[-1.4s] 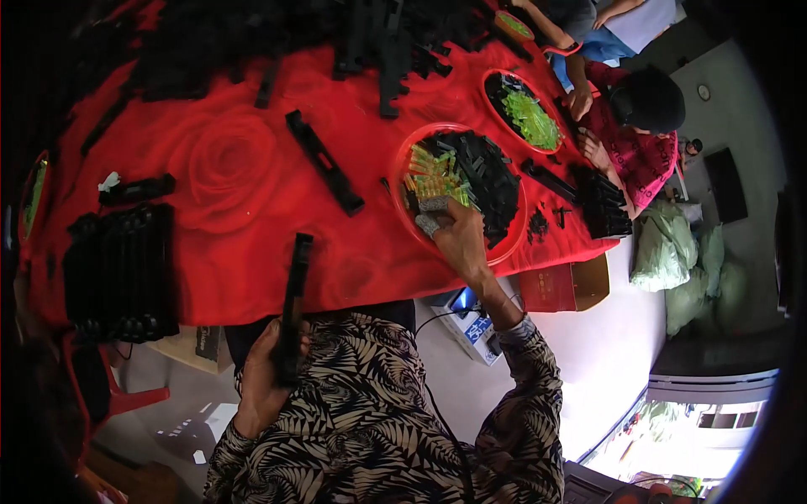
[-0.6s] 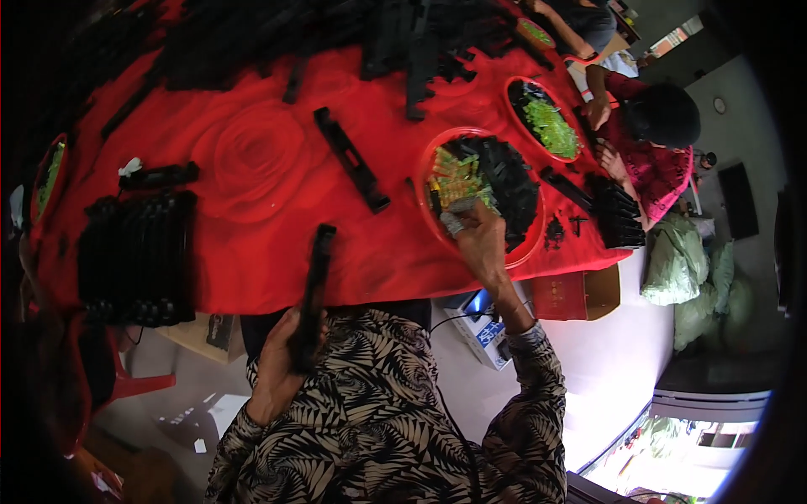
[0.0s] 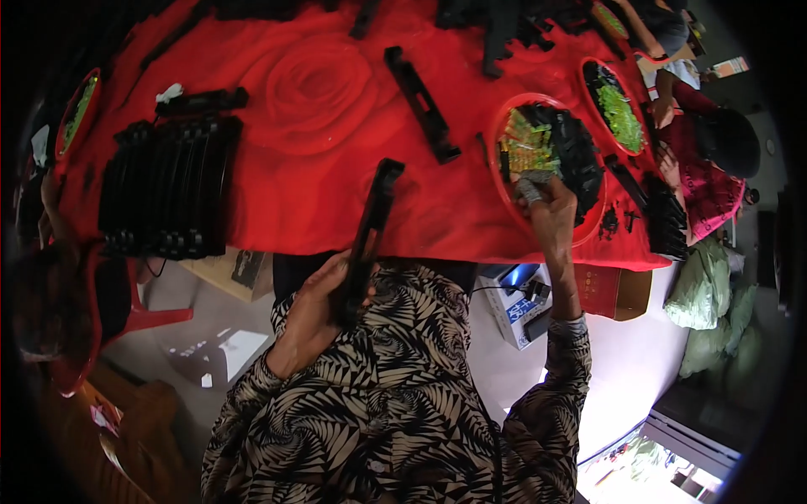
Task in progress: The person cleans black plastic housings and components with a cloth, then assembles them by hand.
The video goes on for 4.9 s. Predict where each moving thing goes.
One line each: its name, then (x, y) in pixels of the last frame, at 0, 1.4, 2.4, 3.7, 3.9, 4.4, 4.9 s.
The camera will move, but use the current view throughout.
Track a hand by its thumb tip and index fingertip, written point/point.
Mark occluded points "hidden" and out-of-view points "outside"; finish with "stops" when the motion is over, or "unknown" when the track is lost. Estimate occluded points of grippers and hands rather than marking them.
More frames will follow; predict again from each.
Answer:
long black plastic housing: (368, 242) (359, 241) (360, 230) (362, 218) stops
small thin black plastic strip: hidden hidden hidden (491, 181) (454, 193) (390, 234) (397, 234)
left hand: (341, 262)/(362, 250) (337, 256)/(359, 254) (330, 242)/(354, 248) (279, 292)/(277, 275) (307, 276)/(299, 250) (382, 244)/(384, 237) (387, 240)/(390, 237)
right hand: (528, 194)/(521, 179) (523, 188)/(527, 185) (523, 178)/(520, 167) (498, 184)/(497, 155) (457, 195)/(459, 163) (405, 239)/(415, 216) (412, 236)/(412, 212)

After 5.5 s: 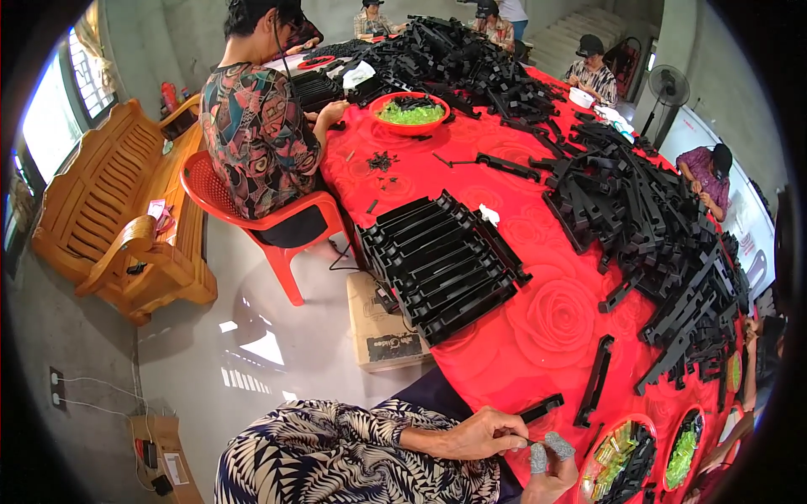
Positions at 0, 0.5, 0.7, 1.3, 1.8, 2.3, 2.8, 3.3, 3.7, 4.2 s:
small thin black plastic strip: (530, 442) (526, 448) (524, 450) (522, 454) (514, 454) (514, 451) (514, 447) (514, 445) (512, 441) (541, 454)
left hand: (520, 444)/(522, 441) (516, 448)/(517, 446) (514, 448)/(518, 444) (509, 451)/(516, 447) (502, 454)/(515, 449) (501, 448)/(513, 445) (504, 447)/(515, 442) (503, 444)/(515, 439) (502, 439)/(514, 434) (490, 427)/(503, 409)
right hand: (535, 448)/(550, 437) (528, 457)/(546, 444) (525, 459)/(547, 440) (516, 462)/(541, 445) (513, 462)/(534, 446) (510, 459)/(534, 442) (511, 454)/(533, 438) (515, 457)/(532, 437) (511, 448)/(534, 429) (547, 462)/(570, 442)

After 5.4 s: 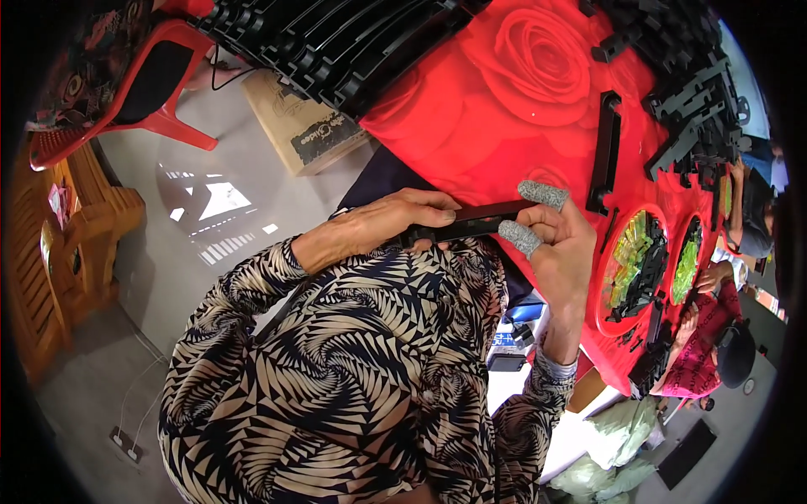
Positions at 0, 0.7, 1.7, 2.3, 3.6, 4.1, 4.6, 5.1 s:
long black plastic housing: (477, 219) (481, 219) (486, 218) (488, 214) (488, 216) (489, 213) (499, 219) (496, 213)
left hand: (453, 216)/(462, 218) (455, 219)/(464, 220) (459, 223)/(465, 223) (458, 229)/(455, 214) (468, 230)/(460, 222) (469, 225)/(463, 219) stops
right hand: (505, 229)/(520, 191) (501, 233)/(518, 198) (505, 239)/(524, 191) (501, 240)/(519, 196) (497, 236)/(513, 201) (495, 228)/(509, 203) (537, 214)/(559, 193) (534, 205)/(552, 179)

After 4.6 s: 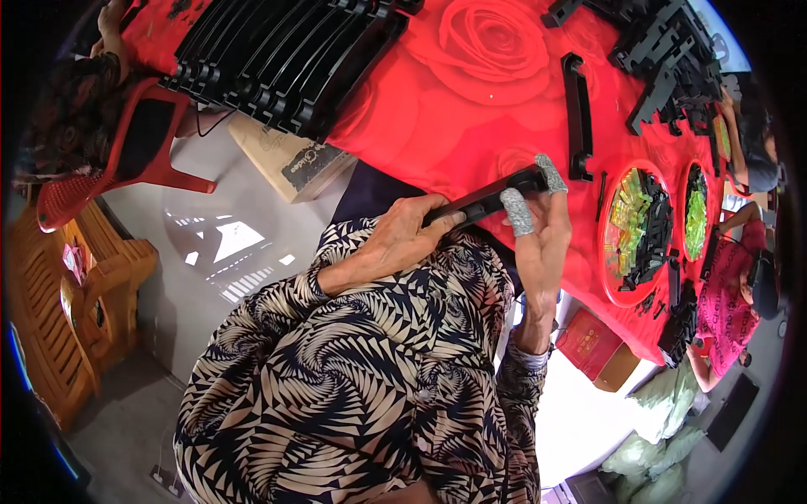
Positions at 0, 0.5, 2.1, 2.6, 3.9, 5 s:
long black plastic housing: (477, 205) (473, 200) (467, 176) (471, 172) (480, 207) (488, 223)
left hand: (456, 218)/(445, 222) (454, 215)/(446, 221) (423, 243)/(423, 198) (410, 255)/(414, 210) (457, 226)/(446, 224) (482, 229)/(471, 233)
right hand: (514, 193)/(534, 166) (510, 184)/(525, 155) (382, 248)/(408, 185) (399, 218)/(413, 158) (573, 193)/(580, 167) (548, 180)/(538, 166)

